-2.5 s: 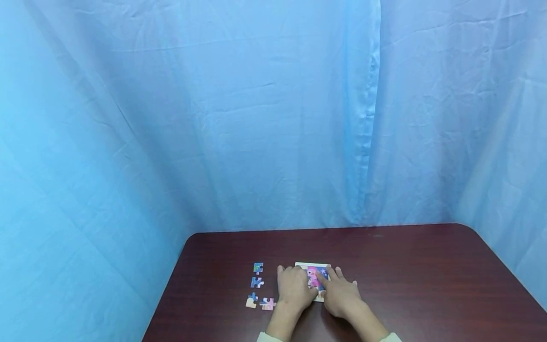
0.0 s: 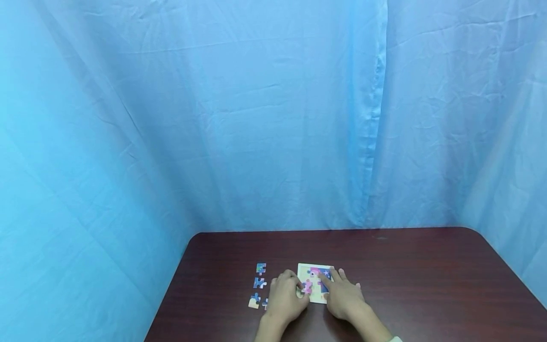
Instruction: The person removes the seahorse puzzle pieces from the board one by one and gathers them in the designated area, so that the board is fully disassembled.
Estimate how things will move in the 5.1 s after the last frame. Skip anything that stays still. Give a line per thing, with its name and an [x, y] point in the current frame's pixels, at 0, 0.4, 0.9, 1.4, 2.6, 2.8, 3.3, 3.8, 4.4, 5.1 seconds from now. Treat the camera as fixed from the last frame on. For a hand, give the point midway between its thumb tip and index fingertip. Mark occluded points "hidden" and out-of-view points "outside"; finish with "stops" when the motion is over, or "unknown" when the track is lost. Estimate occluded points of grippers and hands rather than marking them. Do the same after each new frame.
pink seahorse body puzzle piece: [308, 287] [295, 284] [283, 283] [274, 284] stops
left hand: [307, 292] [296, 290] [284, 290] [274, 290] [275, 289] [281, 287] [298, 289] [307, 283] [310, 274] [313, 278]

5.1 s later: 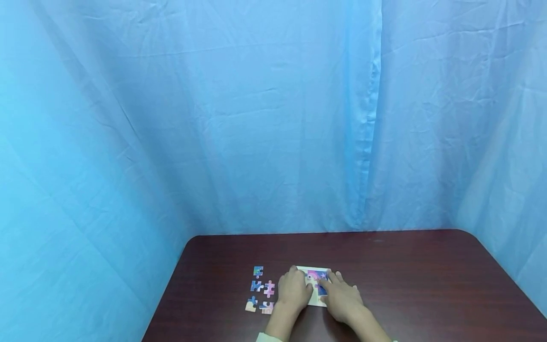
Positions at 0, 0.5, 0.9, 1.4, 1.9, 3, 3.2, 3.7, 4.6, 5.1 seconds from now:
pink seahorse head puzzle piece: [313, 275] [313, 275] [313, 274] [314, 273] [313, 272] [295, 271] [291, 271] [282, 269] [270, 272] [271, 270]
left hand: [310, 280] [310, 276] [309, 273] [311, 271] [310, 273] [294, 268] [291, 268] [281, 267] [269, 269] [270, 267]

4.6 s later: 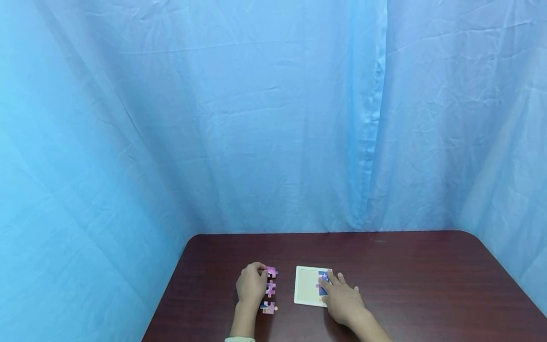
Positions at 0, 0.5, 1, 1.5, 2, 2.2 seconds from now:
left hand: [270, 269] [271, 266] [278, 268] [300, 278] [319, 292] unknown

